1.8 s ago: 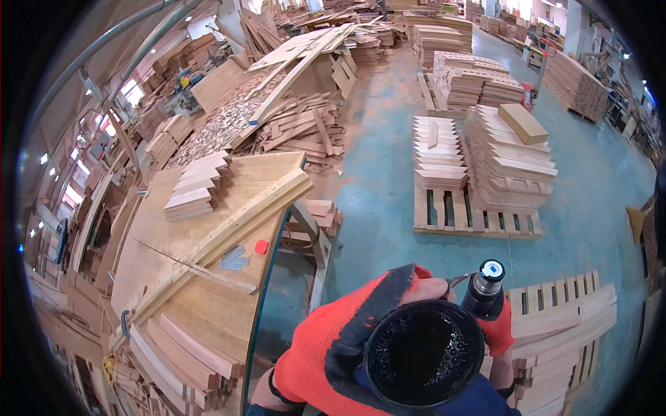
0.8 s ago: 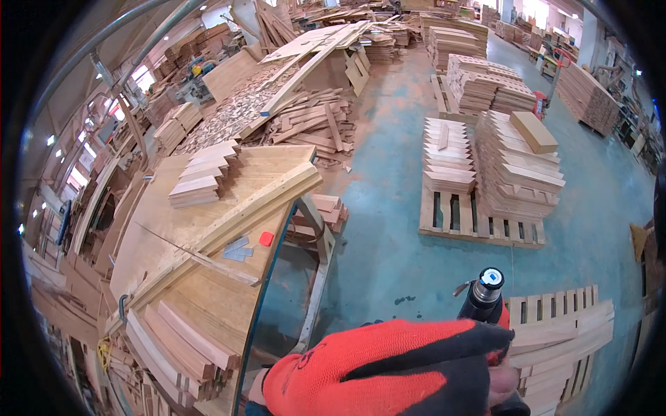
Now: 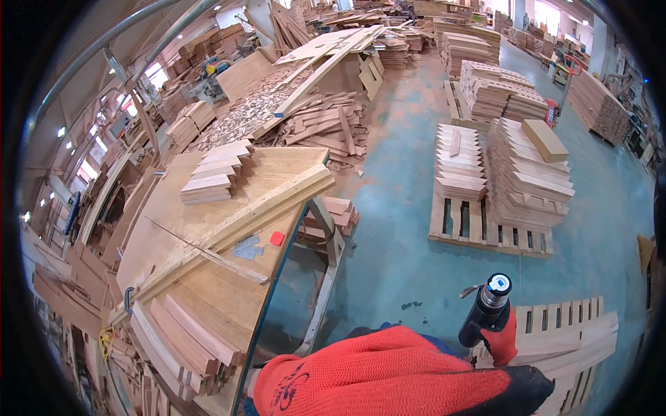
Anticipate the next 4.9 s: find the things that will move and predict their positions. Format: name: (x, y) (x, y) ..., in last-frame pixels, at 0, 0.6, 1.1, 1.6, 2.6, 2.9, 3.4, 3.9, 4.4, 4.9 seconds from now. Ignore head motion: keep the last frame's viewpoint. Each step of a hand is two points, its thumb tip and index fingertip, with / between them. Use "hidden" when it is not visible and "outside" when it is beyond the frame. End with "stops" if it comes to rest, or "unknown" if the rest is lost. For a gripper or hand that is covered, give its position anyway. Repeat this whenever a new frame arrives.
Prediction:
dark thermos flask: (489, 310) (498, 293) (485, 302) (488, 300) (482, 313) (480, 311) (481, 305) (486, 297) (492, 298) (477, 304)
black thermos cup lid: (487, 388) (471, 378) (438, 366) (442, 367) (516, 396) (522, 387) (532, 374) (467, 349) (509, 367) (518, 383)
left hand: outside/(442, 354) (412, 382)/(429, 320) (395, 356)/(419, 308) (383, 340)/(414, 301) (384, 367)/(412, 312) (400, 366)/(419, 310) (425, 368)/(437, 312) (431, 354)/(439, 302) (430, 360)/(437, 306) (421, 364)/(426, 309)
right hand: (478, 329)/(494, 298) (480, 330)/(494, 301) (473, 331)/(485, 304) (475, 331)/(487, 304) (472, 334)/(484, 305) (471, 332)/(482, 303) (470, 334)/(483, 305) (470, 335)/(482, 306) (470, 334)/(485, 305) (468, 332)/(480, 303)

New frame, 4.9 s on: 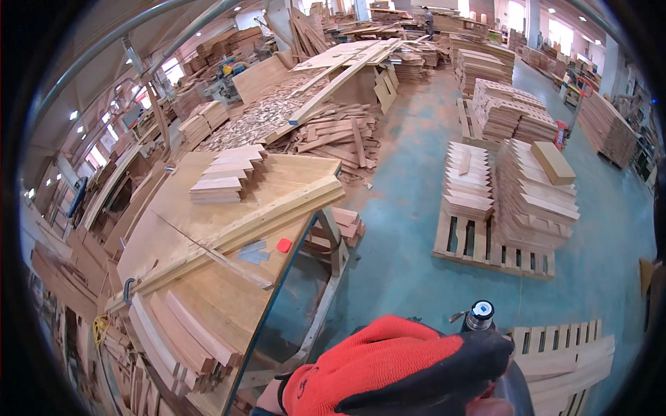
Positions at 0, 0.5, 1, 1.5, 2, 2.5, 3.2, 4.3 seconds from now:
dark thermos flask: (479, 322) (470, 324) (471, 326) (488, 327) (489, 336) (485, 348) hidden (506, 338)
black thermos cup lid: (514, 393) (498, 384) (483, 374) (469, 365) (468, 369) (480, 349) hidden hidden
left hand: (430, 371)/(437, 322) (414, 373)/(422, 324) (422, 380)/(428, 330) (454, 318)/(458, 304) (460, 301)/(463, 293) (528, 318)/(522, 314) (585, 410)/(597, 379) unknown
right hand: (468, 349)/(482, 322) (459, 343)/(471, 315) (460, 345)/(473, 318) (466, 352)/(486, 326) (463, 360)/(486, 334) (465, 364)/(492, 336) (478, 376)/(504, 355) (477, 371)/(504, 350)

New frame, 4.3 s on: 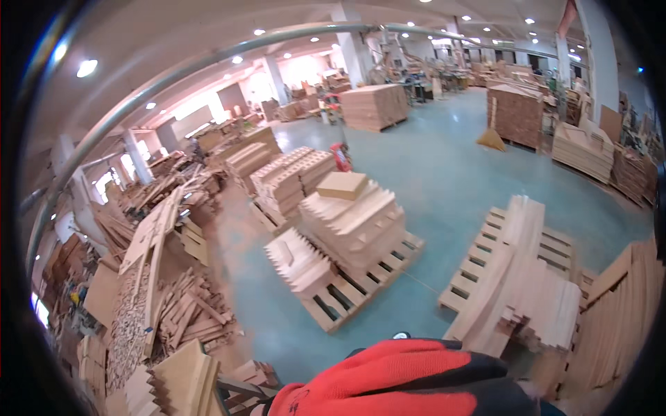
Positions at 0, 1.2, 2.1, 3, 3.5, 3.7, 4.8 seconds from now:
dark thermos flask: (402, 337) (392, 341) (361, 363) outside outside outside hidden
black thermos cup lid: hidden (304, 365) (317, 383) outside outside outside hidden
left hand: (472, 389)/(475, 345) (329, 373)/(304, 343) (342, 392)/(322, 367) outside outside outside unknown
right hand: (411, 372)/(412, 342) (394, 359)/(393, 326) (380, 372)/(350, 350) outside outside outside unknown

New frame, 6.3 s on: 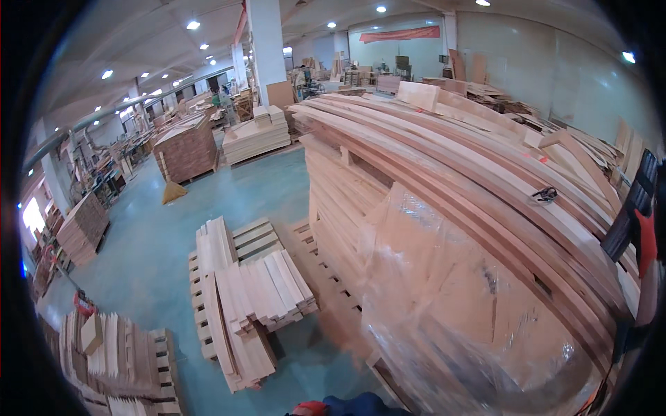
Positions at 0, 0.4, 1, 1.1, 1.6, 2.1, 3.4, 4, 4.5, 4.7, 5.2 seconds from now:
left hand: (329, 412)/(329, 407) (331, 409)/(330, 408) (316, 401)/(312, 398) (299, 401)/(296, 398) (321, 388)/(331, 379) outside unknown
right hand: (635, 212)/(635, 203) (637, 220)/(636, 210) (607, 354)/(631, 330) outside/(531, 401) outside unknown

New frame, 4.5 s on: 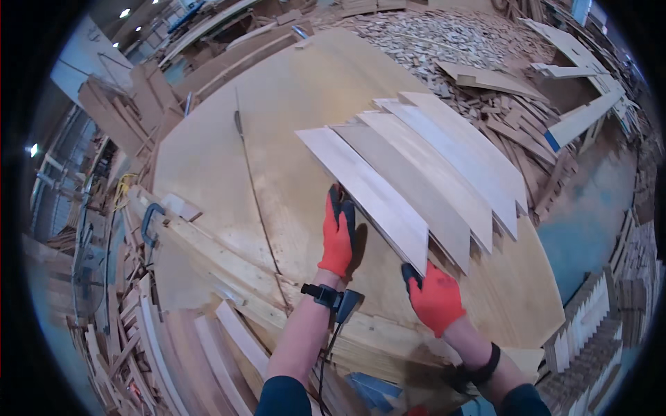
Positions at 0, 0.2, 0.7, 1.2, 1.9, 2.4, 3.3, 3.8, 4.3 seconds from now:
stack of angle-cut boards: (416, 177) (413, 175) (411, 165) (410, 170) (413, 168) (415, 169) (418, 169) (412, 165) (405, 157)
left hand: (354, 209)/(339, 183) (348, 214)/(337, 188) (354, 214)/(337, 190) (354, 218)/(337, 191) (348, 218)/(336, 190) (346, 218)/(335, 191) (341, 217)/(329, 193) (344, 220)/(331, 195) (334, 240)/(320, 222)
right hand: (406, 283)/(423, 265) (413, 290)/(434, 269) (428, 252)/(442, 236) (464, 274)/(471, 263) (492, 253)/(500, 249) (482, 234)/(490, 232) (469, 229)/(479, 222) (492, 210)/(502, 204) (517, 233)/(517, 222)

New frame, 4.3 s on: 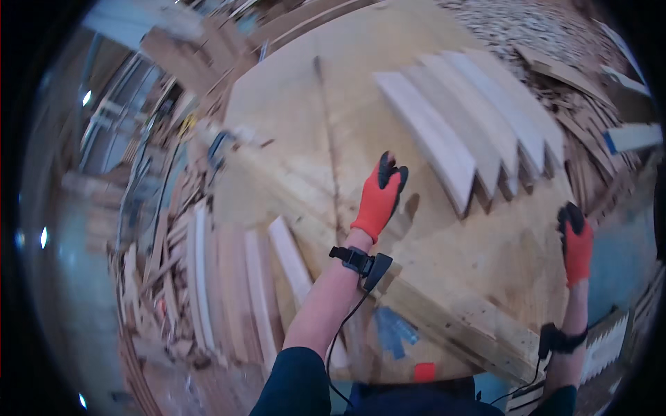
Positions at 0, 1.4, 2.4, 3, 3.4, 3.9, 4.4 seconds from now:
pale wooden plank: (302, 286) (420, 228) (391, 184) (380, 166) (375, 137) (368, 108) (370, 98)
plywood saw sled with diagonal fence: (375, 250) (355, 232) (354, 219) (348, 196) (340, 163) (335, 128) (339, 117)
left hand: (391, 176)/(382, 160) (327, 273)/(305, 255) (324, 261)/(303, 245) (320, 238)/(300, 222) (316, 207)/(297, 193) (313, 170)/(295, 158) (315, 157)/(298, 147)
right hand: (560, 216)/(563, 206) (448, 241)/(449, 212) (407, 205)/(411, 178) (395, 183)/(399, 159) (385, 152)/(388, 132) (376, 118)/(378, 106) (376, 106)/(380, 94)

